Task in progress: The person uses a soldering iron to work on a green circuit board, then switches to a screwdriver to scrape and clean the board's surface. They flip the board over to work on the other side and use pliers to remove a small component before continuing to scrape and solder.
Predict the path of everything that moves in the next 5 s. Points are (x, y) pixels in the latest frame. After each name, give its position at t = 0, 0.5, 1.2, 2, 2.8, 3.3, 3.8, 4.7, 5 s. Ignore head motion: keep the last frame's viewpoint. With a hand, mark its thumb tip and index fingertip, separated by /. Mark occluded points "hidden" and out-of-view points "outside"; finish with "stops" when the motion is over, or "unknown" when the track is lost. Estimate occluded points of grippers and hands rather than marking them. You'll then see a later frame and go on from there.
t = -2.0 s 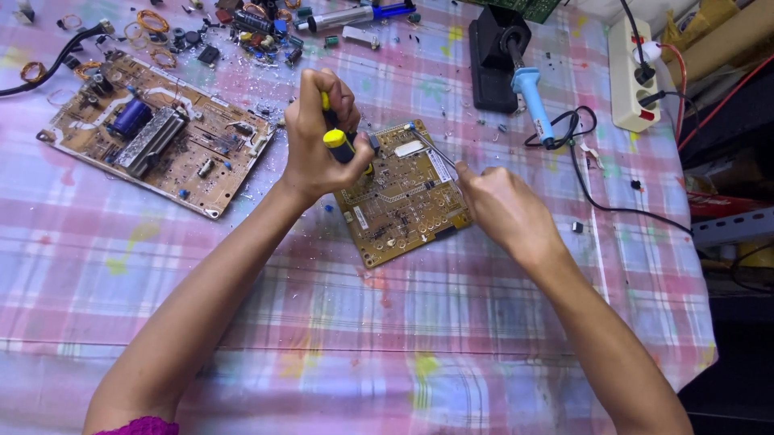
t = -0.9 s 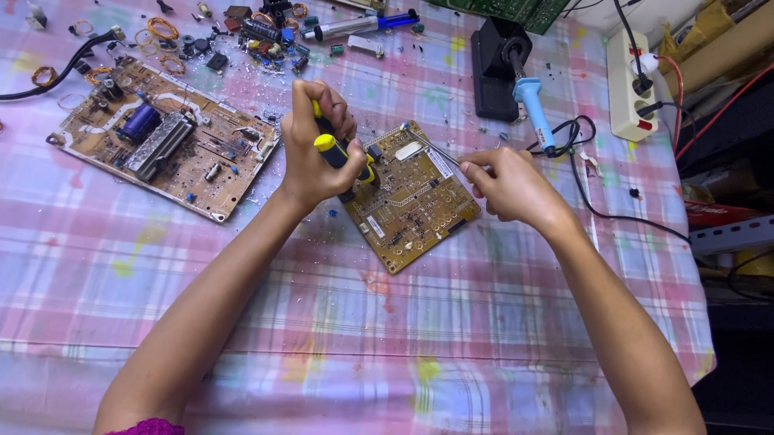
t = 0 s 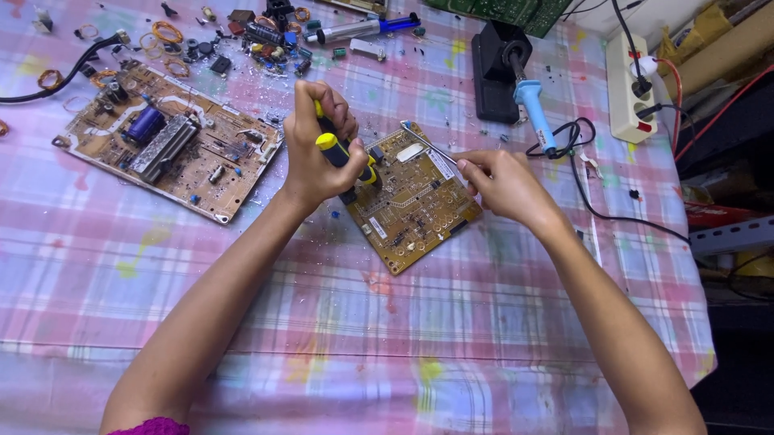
green and brown square circuit board: (410, 201) (410, 201) (410, 201) (410, 201) (408, 205) (443, 150) (409, 176) stops
yellow and navy cutting pliers: (343, 151) (341, 151) (339, 150) (338, 151) (332, 156) (281, 130) (247, 114) (248, 113) (265, 122)
yellow-handled flat screwdriver: (462, 167) (462, 169) (466, 169) (457, 169) (469, 171) (536, 96) (426, 215) (414, 209) (434, 202)
left hand: (357, 136)/(331, 117) (353, 134)/(328, 116) (349, 133)/(324, 113) (351, 131)/(325, 115) (343, 136)/(313, 114) (276, 100)/(238, 85) (239, 86)/(201, 73) (240, 84)/(202, 73) (263, 94)/(231, 75)
right hand: (460, 163)/(452, 161) (459, 181)/(458, 162) (465, 179)/(466, 161) (464, 184)/(454, 161) (456, 187)/(461, 178) (492, 134)/(516, 113) (444, 217)/(430, 210) (404, 215)/(408, 201) (433, 213)/(422, 188)

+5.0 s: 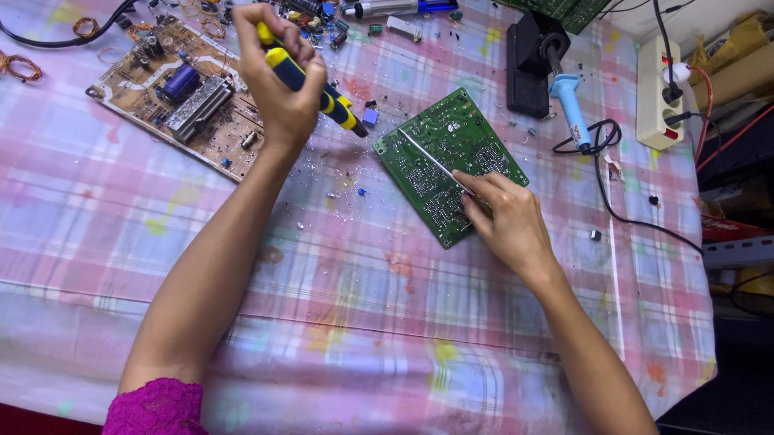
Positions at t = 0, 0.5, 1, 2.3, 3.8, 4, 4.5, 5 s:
yellow and navy cutting pliers: (313, 89) (338, 109) (339, 111) (342, 115) (351, 116) stops
yellow-handled flat screwdriver: (466, 187) (455, 183) (443, 181) (440, 185) stops
left hand: (314, 60)/(288, 37) (346, 86)/(321, 65) (351, 96)/(329, 72) (362, 106)/(339, 83) (379, 99)/(346, 88) stops
right hand: (464, 198)/(455, 173) (455, 187)/(445, 175) (447, 189)/(437, 170) (446, 206)/(437, 176) (448, 196)/(438, 175) stops

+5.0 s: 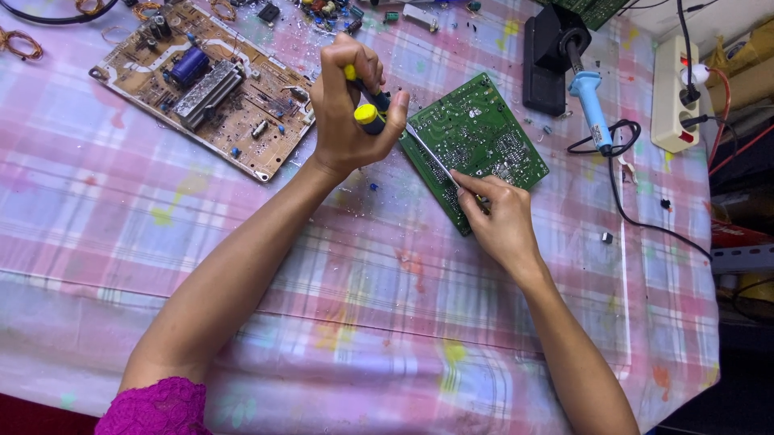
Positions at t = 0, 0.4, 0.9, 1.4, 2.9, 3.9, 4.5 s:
green and brown square circuit board: (474, 152) (474, 152) (474, 152) (474, 152) (474, 152) (460, 163) (456, 174)
yellow and navy cutting pliers: (370, 108) (369, 108) (366, 110) (369, 111) (382, 119) (356, 97) (356, 99)
yellow-handled flat screwdriver: (460, 187) (456, 187) (441, 192) (455, 188) (458, 188) (538, 200) (529, 218)
left hand: (402, 90)/(368, 77) (403, 91)/(367, 77) (397, 91)/(362, 81) (400, 94)/(365, 84) (410, 105)/(390, 91) (372, 65)/(341, 51) (385, 78)/(351, 65)
right hand: (462, 189)/(453, 169) (458, 191)/(450, 170) (450, 205)/(436, 173) (453, 204)/(447, 176) (462, 200)/(453, 178) (524, 197)/(528, 193) (508, 229)/(516, 213)

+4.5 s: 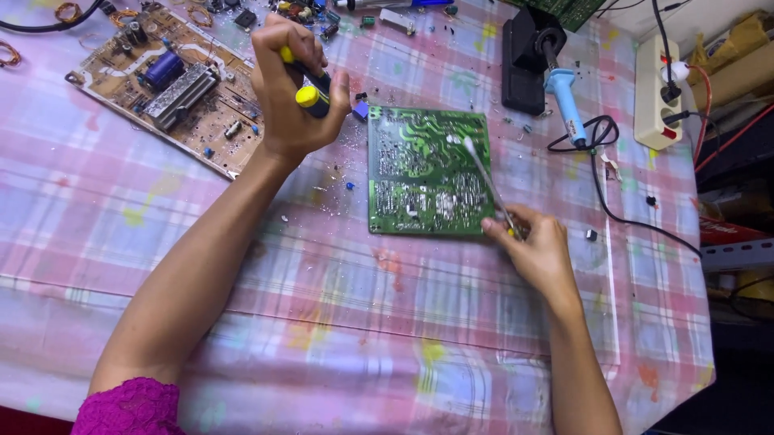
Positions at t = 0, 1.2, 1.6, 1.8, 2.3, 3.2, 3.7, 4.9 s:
green and brown square circuit board: (429, 170) (428, 196) (428, 196) (428, 196) (431, 188) (439, 190) (437, 193) (446, 146)
yellow and navy cutting pliers: (312, 91) (340, 118) (339, 115) (339, 115) (339, 114) (344, 114) (337, 104) (289, 88)
yellow-handled flat screwdriver: (504, 213) (477, 136) (477, 132) (479, 131) (476, 102) (465, 147) (498, 175) (529, 146)
left hand: (341, 69)/(304, 56) (353, 102)/(327, 87) (352, 99)/(327, 83) (352, 100)/(327, 83) (352, 102)/(328, 84) (358, 99)/(335, 80) (360, 93)/(384, 98) (398, 104)/(400, 108)
right hand: (483, 224)/(492, 208) (485, 143)/(447, 127) (476, 134)/(450, 125) (471, 133)/(450, 127) (473, 120)/(436, 111) (473, 163)/(457, 135) (483, 176)/(497, 163) (509, 151)/(524, 135)

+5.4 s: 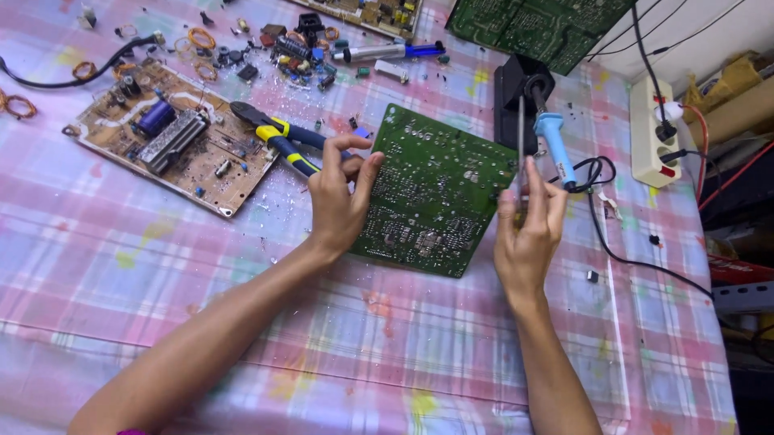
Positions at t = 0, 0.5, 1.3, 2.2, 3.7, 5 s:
green and brown square circuit board: (431, 191) (430, 202) (428, 206) (425, 203) (417, 200) (414, 233)
yellow-handled flat screwdriver: (520, 181) (473, 185) (479, 178) (477, 177) (485, 165) (476, 193)
left hand: (378, 156)/(368, 147) (391, 163)/(382, 152) (396, 166)/(389, 150) (394, 163)/(387, 146) (389, 157)/(381, 140) (393, 177)/(389, 164)
right hand: (509, 192)/(529, 163) (485, 197)/(468, 177) (492, 186)/(472, 167) (493, 186)/(468, 169) (498, 172)/(478, 159) (480, 198)/(464, 190)

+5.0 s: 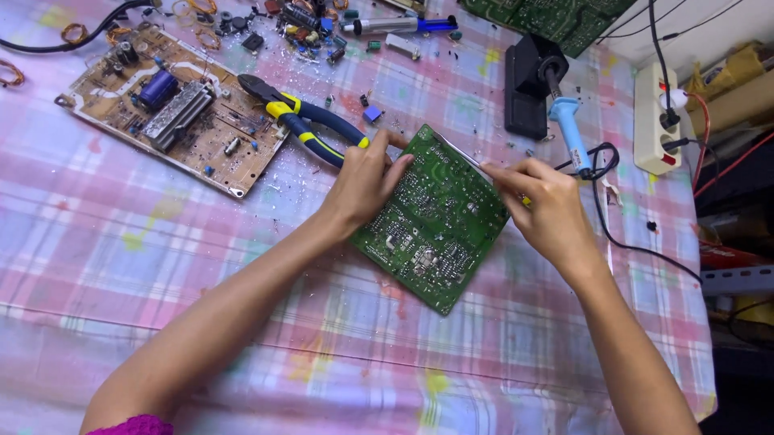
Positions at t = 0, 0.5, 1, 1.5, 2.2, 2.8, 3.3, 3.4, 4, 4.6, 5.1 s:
green and brown square circuit board: (431, 219) (429, 220) (428, 218) (429, 211) (434, 211) (440, 210) (437, 212) (437, 211) (435, 207) (441, 188) (437, 168)
yellow-handled flat screwdriver: (499, 180) (505, 191) (509, 197) stops
light blue soldering iron: (565, 115) (565, 115) (569, 112) (586, 144) (541, 150) (545, 150) (541, 152) (541, 152) (601, 133) (575, 111) (571, 111)
left hand: (411, 161)/(407, 148) (408, 160)/(399, 149) (403, 155)/(395, 148) (395, 153)/(399, 149) (399, 152)/(397, 147) (402, 156)/(405, 152) (403, 156)/(401, 152) (403, 156)/(401, 152) (401, 151)/(400, 146) (403, 135)/(398, 136) (389, 120)/(385, 123)
right hand: (500, 185)/(485, 176) (502, 196)/(496, 180) (565, 123)/(586, 113) (627, 147)/(614, 151) (578, 145)/(565, 151) (582, 143)/(564, 151) (583, 148)/(574, 158) (582, 147)/(575, 158) (625, 144)/(626, 143) (576, 128)/(591, 113) (517, 169)/(522, 157)

